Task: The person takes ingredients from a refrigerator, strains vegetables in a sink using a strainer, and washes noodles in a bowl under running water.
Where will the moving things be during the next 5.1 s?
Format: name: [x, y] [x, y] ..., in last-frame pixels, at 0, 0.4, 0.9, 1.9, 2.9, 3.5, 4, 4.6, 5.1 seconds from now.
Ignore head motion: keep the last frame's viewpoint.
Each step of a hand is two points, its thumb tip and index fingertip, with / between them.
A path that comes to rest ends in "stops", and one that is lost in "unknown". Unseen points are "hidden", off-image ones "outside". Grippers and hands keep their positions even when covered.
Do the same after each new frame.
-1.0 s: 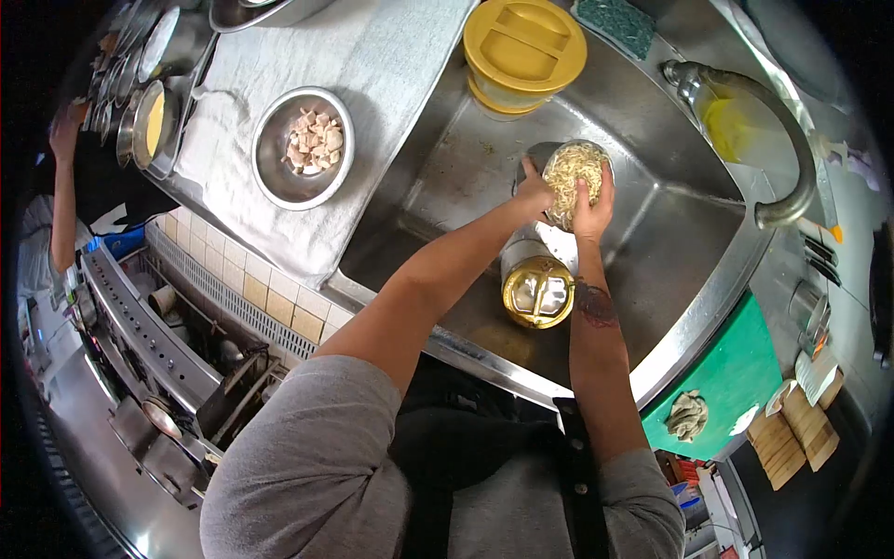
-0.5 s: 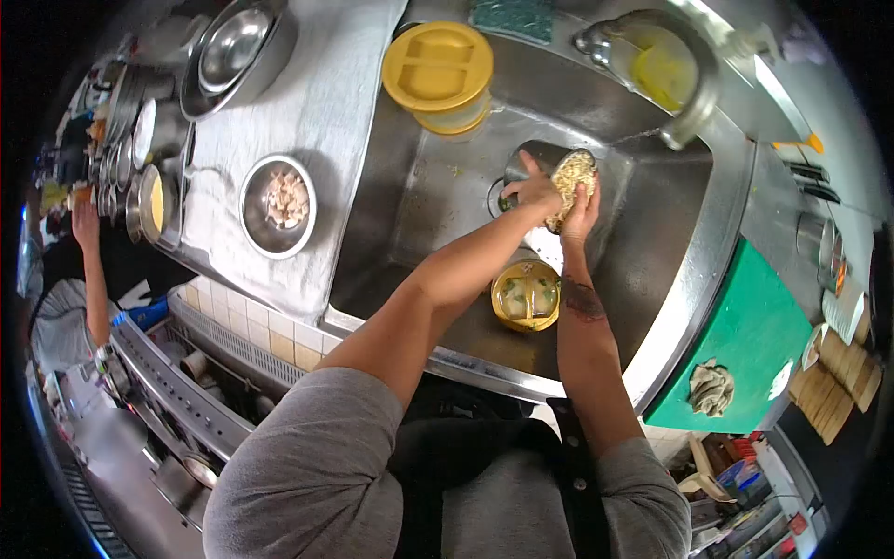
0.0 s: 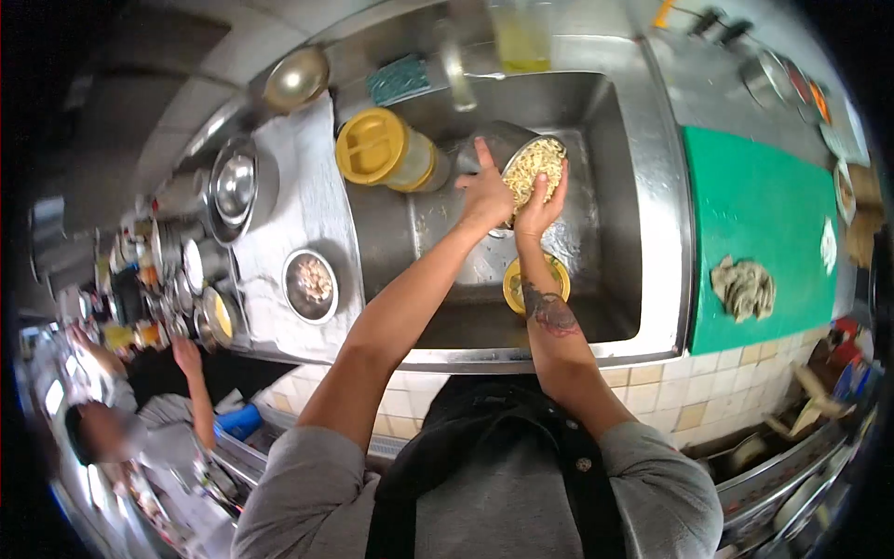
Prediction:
steel pot of bean sprouts: [517, 168] [561, 159] [587, 157] [608, 156] [526, 180] [504, 198] [496, 204] stops
left hand: [507, 187]/[470, 141] [532, 188]/[523, 115] [568, 201]/[567, 116] [642, 229]/[591, 127] [501, 213]/[506, 194] [499, 222]/[491, 203] [457, 197]/[456, 197] [485, 158]/[494, 150] [503, 197]/[503, 199]
right hand: [541, 174]/[564, 163] [590, 186]/[612, 173] [608, 181]/[607, 149] [609, 195]/[608, 164] [517, 161]/[543, 137] [498, 147]/[508, 159] [489, 67]/[486, 77] [467, 133]/[477, 130] [497, 183]/[489, 180]

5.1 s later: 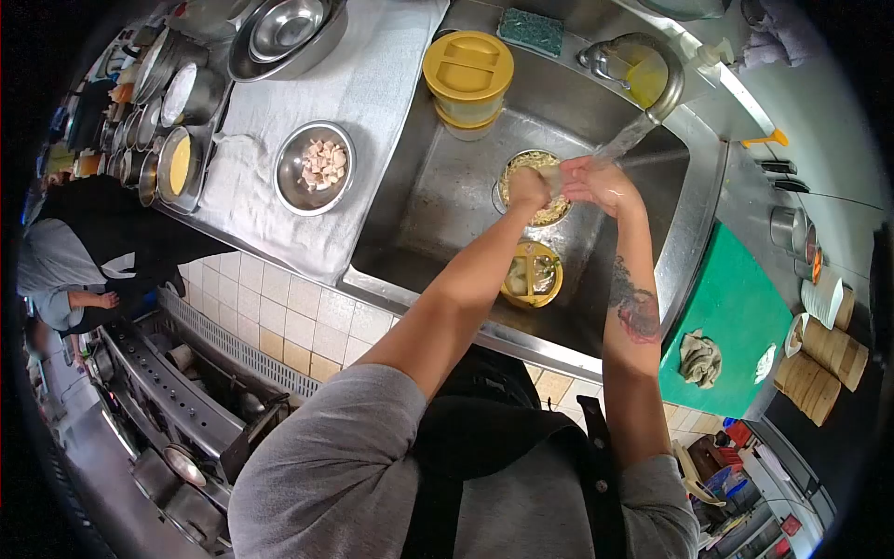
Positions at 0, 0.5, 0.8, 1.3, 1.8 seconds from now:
steel pot of bean sprouts: [535, 187] [535, 187] [535, 188] [536, 187] [557, 187]
left hand: [550, 185]/[546, 187] [515, 176]/[501, 173] [505, 204]/[500, 207] [518, 212]/[523, 207] [526, 212]/[535, 206]
right hand: [573, 173]/[562, 166] [611, 162]/[600, 138] [626, 114]/[615, 79] [625, 113]/[622, 84] [626, 121]/[622, 90]

